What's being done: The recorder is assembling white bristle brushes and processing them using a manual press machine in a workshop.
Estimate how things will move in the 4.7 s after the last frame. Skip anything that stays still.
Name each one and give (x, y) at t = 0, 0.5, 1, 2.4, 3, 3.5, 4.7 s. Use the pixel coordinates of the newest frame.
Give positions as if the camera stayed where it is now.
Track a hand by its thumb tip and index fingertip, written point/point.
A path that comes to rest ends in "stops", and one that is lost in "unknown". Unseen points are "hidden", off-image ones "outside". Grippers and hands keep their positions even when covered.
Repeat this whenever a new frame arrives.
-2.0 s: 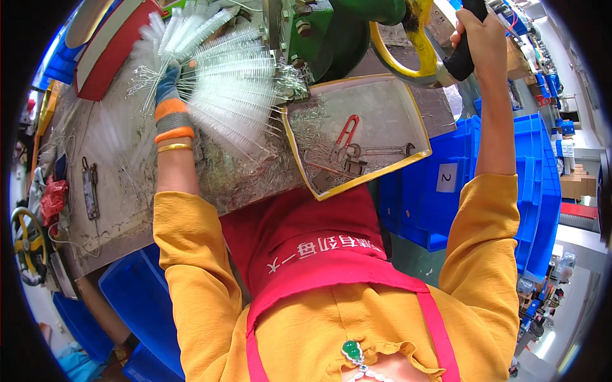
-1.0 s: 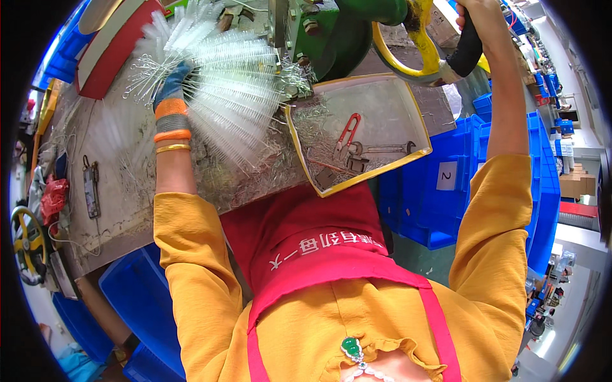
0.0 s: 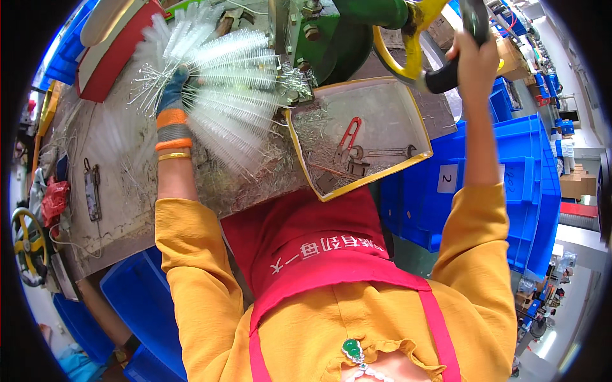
bunch of white bristle brushes: (212, 76) (217, 74) (213, 75) (215, 71) (214, 68) (213, 67) (217, 59)
right hand: (456, 36)/(459, 40) (470, 15)/(469, 24) (456, 49)/(462, 50) (452, 50)/(464, 50) (469, 7)/(468, 17) (459, 35)/(465, 37) (466, 21)/(465, 26)

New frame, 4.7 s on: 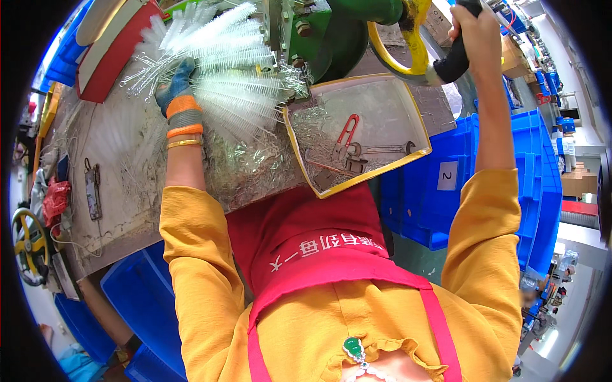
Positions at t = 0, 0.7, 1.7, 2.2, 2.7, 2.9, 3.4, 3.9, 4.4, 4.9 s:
left hand: (187, 62)/(177, 65) (185, 72)/(180, 69) (182, 66)/(170, 68) (182, 63)/(167, 73) (189, 67)/(182, 56) (177, 74)/(175, 66) (184, 75)/(185, 67) (186, 69)/(185, 61) (178, 79)/(183, 74) (184, 71)/(180, 65)
right hand: (455, 14)/(454, 19) (437, 54)/(448, 52) (446, 29)/(452, 33) (435, 41)/(446, 42) (441, 46)/(453, 46) (448, 29)/(453, 30) (455, 1)/(455, 10) (439, 47)/(451, 47) (441, 51)/(451, 53) (453, 16)/(455, 21)

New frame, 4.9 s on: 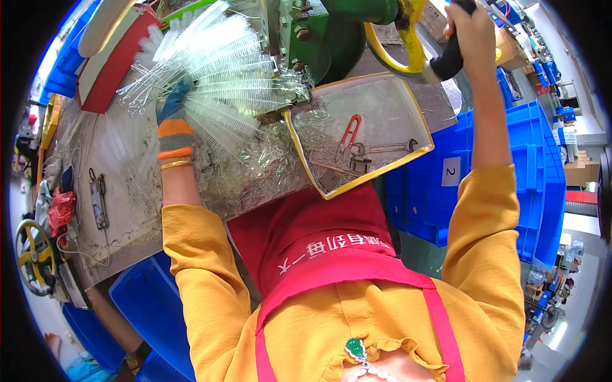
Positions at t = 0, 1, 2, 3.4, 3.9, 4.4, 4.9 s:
bunch of white bristle brushes: (207, 73) (204, 67) (205, 67) (187, 70) (195, 63) (200, 59) (200, 55)
left hand: (183, 80)/(179, 74) (187, 74)/(177, 69) (188, 72)/(187, 69) (163, 77)/(163, 75) (185, 70)/(176, 78) (190, 63)/(181, 73) (187, 55)/(178, 64)
right hand: (447, 11)/(449, 16) (437, 46)/(447, 46) (434, 44)/(446, 45) (434, 42)/(444, 41) (441, 16)/(446, 24) (436, 45)/(443, 44) outside/(447, 6)

